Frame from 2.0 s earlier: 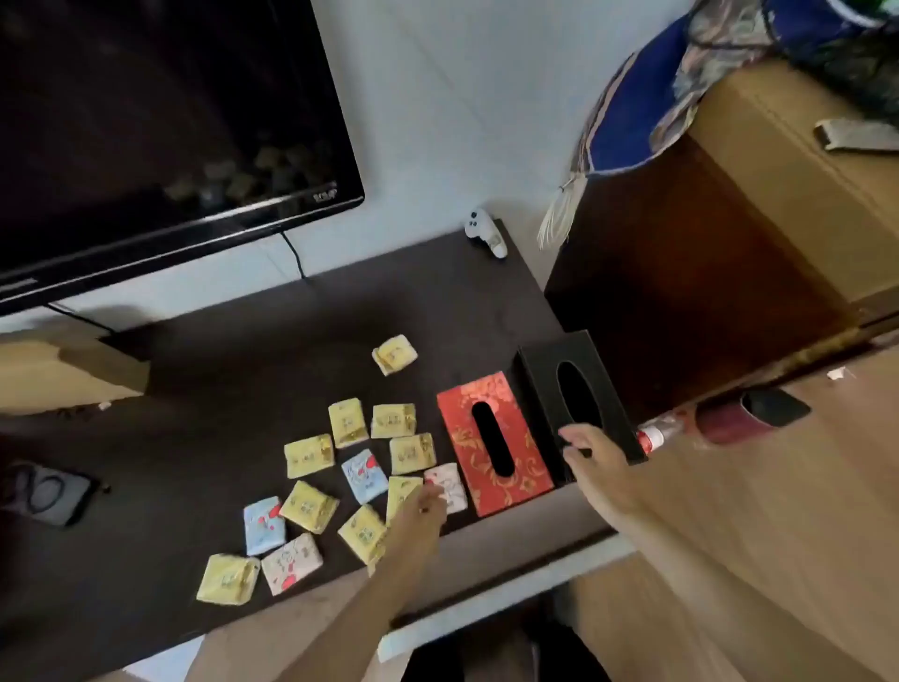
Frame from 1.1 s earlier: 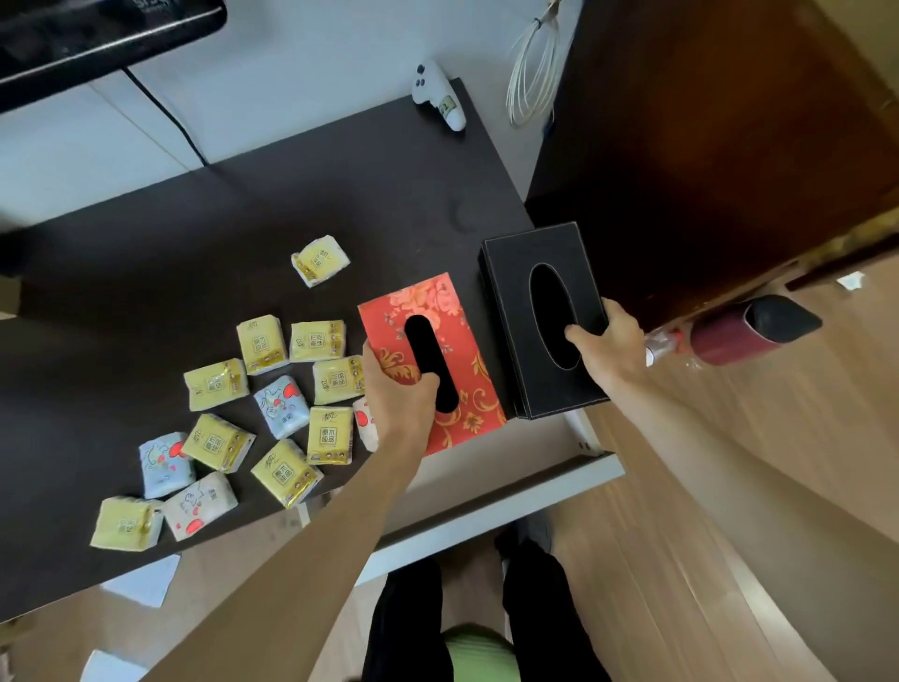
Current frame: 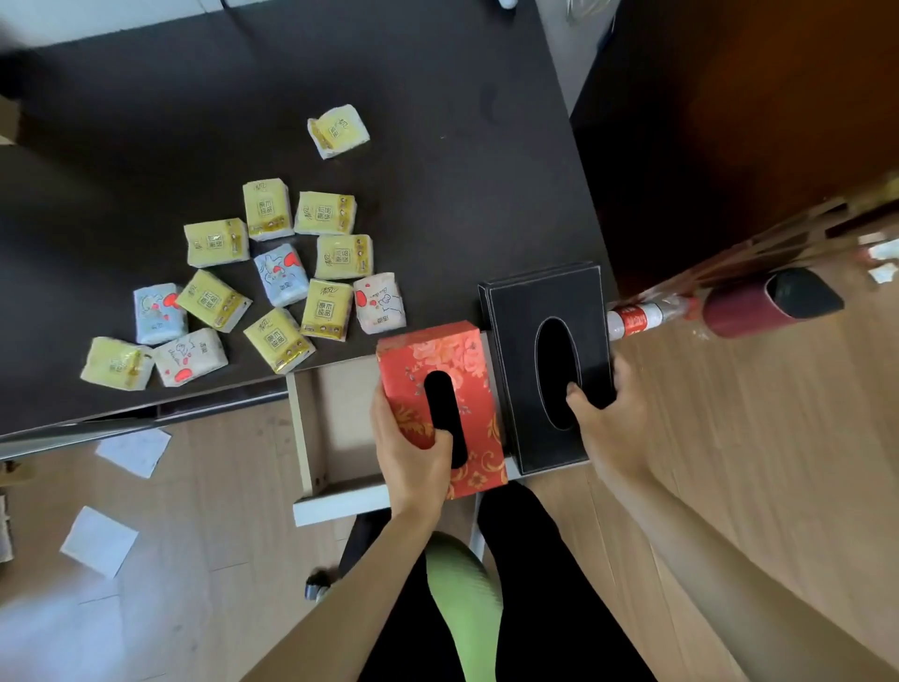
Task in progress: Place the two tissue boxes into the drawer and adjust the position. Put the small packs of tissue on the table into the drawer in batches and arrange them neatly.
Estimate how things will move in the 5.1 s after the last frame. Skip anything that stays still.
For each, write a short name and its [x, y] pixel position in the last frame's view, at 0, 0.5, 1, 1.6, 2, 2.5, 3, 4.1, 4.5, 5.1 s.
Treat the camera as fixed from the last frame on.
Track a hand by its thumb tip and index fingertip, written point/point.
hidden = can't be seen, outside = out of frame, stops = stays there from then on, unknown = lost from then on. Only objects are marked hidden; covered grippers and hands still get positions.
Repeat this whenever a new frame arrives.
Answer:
red floral tissue box: [442, 412] [456, 438] [437, 438] [442, 453] [463, 449] [468, 454] [466, 468] [475, 477] [475, 490] [446, 498]
black leather tissue box: [552, 368] [555, 410] [553, 409] [536, 413] [543, 413] [542, 420] [541, 435] [542, 469] [539, 491] [443, 502]
left hand: [442, 425]/[391, 378] [453, 446]/[408, 406] [435, 447]/[390, 412] [440, 456]/[400, 423] [459, 450]/[430, 420] [452, 407]/[458, 386] [463, 420]/[489, 382] [474, 414]/[470, 397] [474, 424]/[473, 406] [284, 351]/[286, 342]
right hand: [569, 385]/[585, 353] [570, 425]/[591, 393] [569, 430]/[598, 385] [555, 431]/[580, 401] [568, 408]/[570, 379] [537, 387]/[533, 333] [552, 388]/[555, 331] [538, 370]/[535, 346] [531, 374]/[524, 358] [367, 295]/[357, 302]

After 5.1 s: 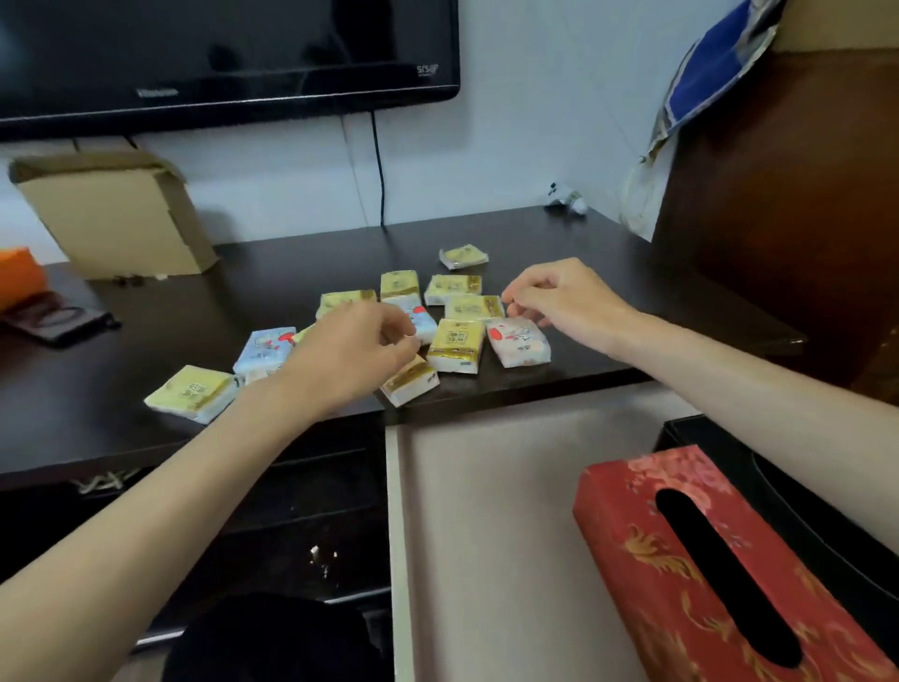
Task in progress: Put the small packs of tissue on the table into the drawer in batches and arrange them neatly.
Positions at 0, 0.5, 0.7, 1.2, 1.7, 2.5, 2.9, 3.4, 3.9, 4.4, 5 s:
yellow tissue pack: [409, 380] [407, 371] [405, 364] [474, 497] [478, 519] [483, 515] [474, 511] stops
yellow tissue pack: [457, 345] [456, 342] [458, 337] [540, 482] [525, 503] stops
yellow tissue pack: [305, 335] [305, 335] [305, 335] [305, 335] [305, 335] [305, 335] [305, 335] [346, 340] [342, 311] [386, 316] [507, 612]
yellow tissue pack: [400, 285] [400, 285] [400, 285] [400, 285] [400, 285] [400, 285] [400, 285] [394, 288] [406, 289] [458, 266] [574, 539]
left hand: [417, 339]/[417, 342] [424, 391]/[404, 335] [424, 385]/[404, 318] [492, 537]/[477, 452] [483, 554]/[465, 494] [495, 553]/[475, 492] [436, 390]/[429, 359] [360, 356]/[334, 319] [352, 331]/[327, 286] [402, 345]/[389, 286] [527, 664]/[524, 570]
right hand: [517, 293]/[502, 306] [435, 368]/[463, 340] [442, 368]/[453, 316] [535, 530]/[512, 437] [534, 539]/[524, 487] [509, 549]/[511, 482] [484, 345]/[489, 363] [384, 289]/[373, 276] [396, 303]/[398, 270] [443, 297]/[448, 245] [576, 589]/[534, 474]

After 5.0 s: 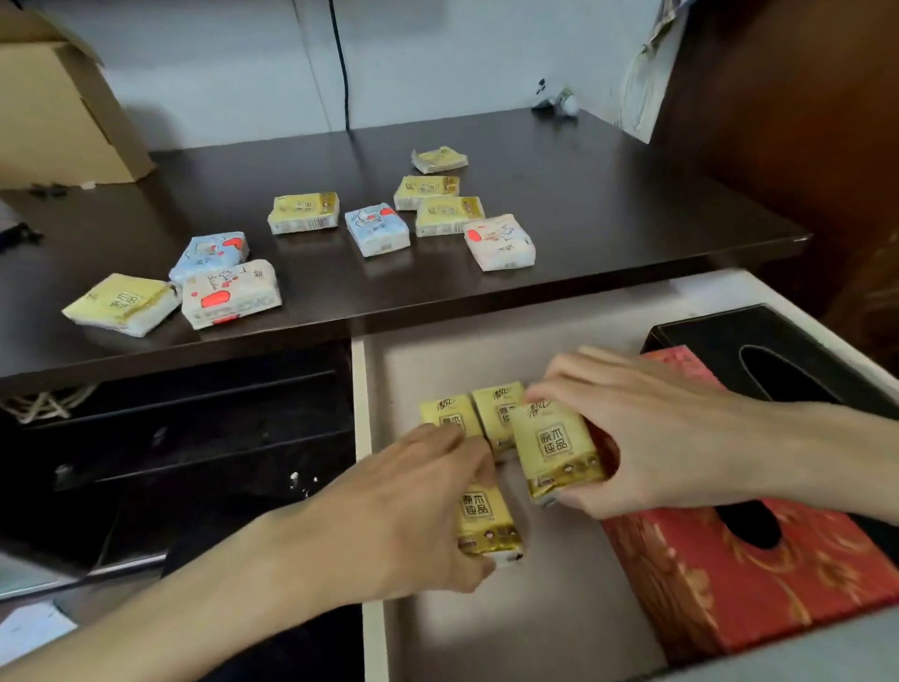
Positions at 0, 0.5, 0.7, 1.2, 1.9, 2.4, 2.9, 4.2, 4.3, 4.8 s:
yellow tissue pack: [451, 418] [451, 418] [451, 418] [451, 418] [463, 432] [472, 432] stops
yellow tissue pack: [499, 412] [499, 412] [499, 412] [499, 412] [515, 422] [526, 422] stops
yellow tissue pack: [485, 518] [479, 534] [479, 529] [490, 515] [484, 514] [488, 512] [506, 515] [488, 491] stops
yellow tissue pack: [556, 447] [548, 504] [556, 502] [548, 500] [551, 502] [558, 502] [564, 501] [559, 483] stops
left hand: [505, 565]/[503, 477] [494, 579]/[480, 499] [483, 569]/[482, 497] [507, 563]/[502, 481] [468, 444]/[460, 417] [490, 567]/[468, 472] [514, 561]/[491, 456] [298, 228]/[300, 213] [301, 232]/[301, 210] [288, 201]/[285, 213]
right hand: [558, 492]/[516, 381] [541, 556]/[546, 474] [555, 550]/[555, 482] [538, 550]/[541, 482] [512, 427]/[510, 402] unknown

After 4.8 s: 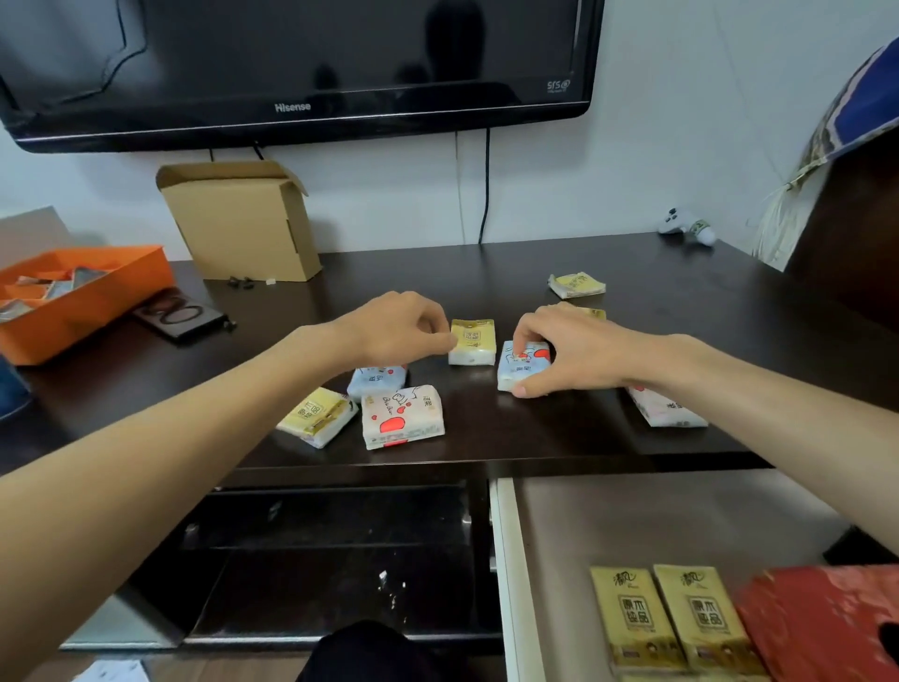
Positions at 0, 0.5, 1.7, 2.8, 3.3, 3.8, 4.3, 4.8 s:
yellow tissue pack: [472, 340] [470, 342] [635, 537] outside outside outside stops
blue cartoon tissue pack: [524, 366] [522, 375] [751, 592] outside outside outside stops
blue cartoon tissue pack: [377, 380] [384, 368] [381, 359] stops
left hand: [460, 335]/[450, 341] [375, 382]/[394, 366] [695, 611]/[644, 479] outside outside outside outside [645, 620]/[622, 591]
right hand: [514, 389]/[520, 352] [506, 396]/[516, 363] [769, 665]/[725, 553] outside outside outside outside [716, 579]/[660, 569]

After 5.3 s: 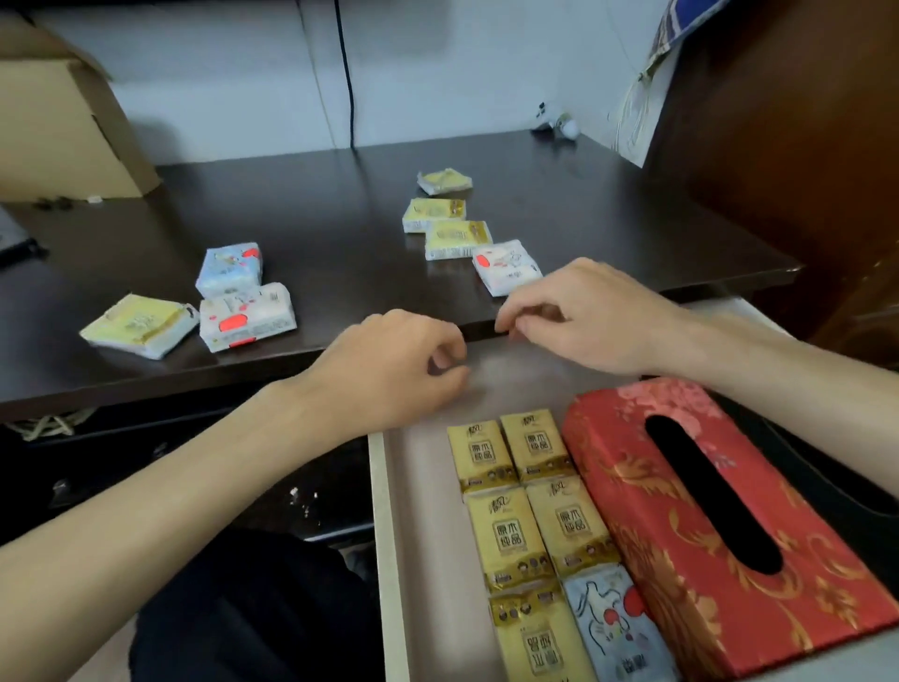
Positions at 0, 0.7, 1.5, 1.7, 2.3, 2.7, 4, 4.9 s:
yellow tissue pack: [434, 214] [434, 208] [414, 219] [414, 223] [434, 231] [488, 440] [477, 438] [477, 438]
yellow tissue pack: [458, 238] [449, 236] [464, 222] [460, 225] [540, 230] [549, 409] [535, 426] [535, 426]
left hand: [468, 369]/[464, 365] [413, 228]/[422, 200] [416, 236]/[396, 228] [416, 237]/[401, 219] [456, 257]/[428, 219] [499, 477]/[494, 410] [414, 247]/[414, 259] [227, 269]/[236, 241]
right hand: [525, 318]/[495, 332] [448, 245]/[459, 228] [456, 237]/[471, 233] [457, 245]/[463, 230] [531, 271]/[542, 235] [541, 457]/[535, 387] [492, 202]/[489, 218] [262, 324]/[256, 289]

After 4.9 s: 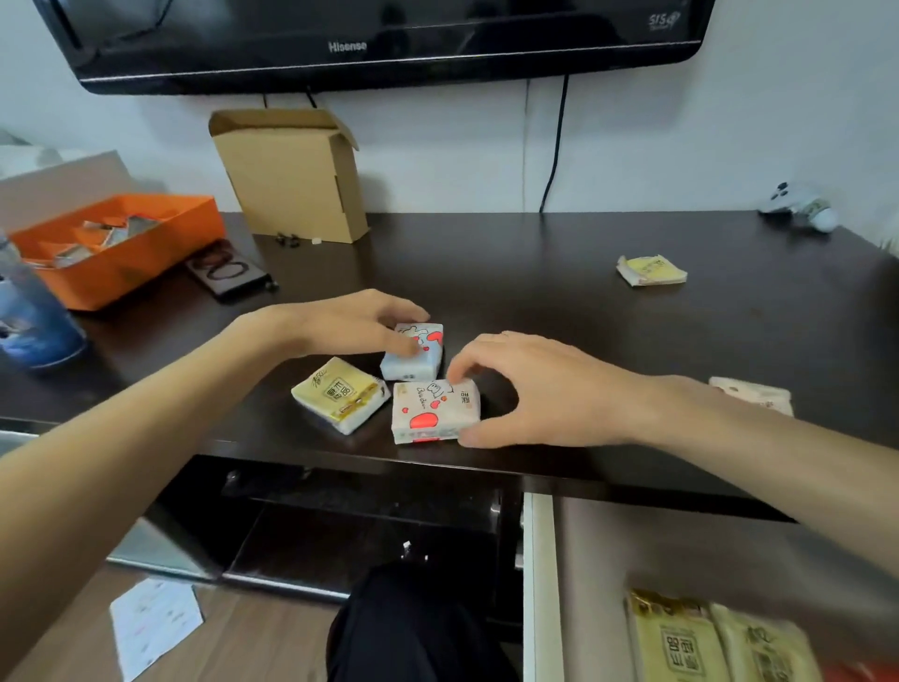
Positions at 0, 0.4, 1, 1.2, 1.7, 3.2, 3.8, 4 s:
blue cartoon tissue pack: [413, 350] [440, 351] [472, 379] [476, 385] [482, 414] outside outside outside
pale pink cartoon tissue pack: [435, 411] [549, 383] [574, 390] [577, 388] [602, 380] outside outside outside
left hand: [421, 350]/[430, 316] [450, 376]/[445, 310] [479, 404]/[474, 333] [484, 411]/[479, 338] [530, 412]/[472, 344] outside outside outside
right hand: [454, 436]/[451, 389] [541, 427]/[579, 385] [563, 381]/[574, 329] [582, 405]/[552, 351] [586, 414]/[573, 350] outside outside outside

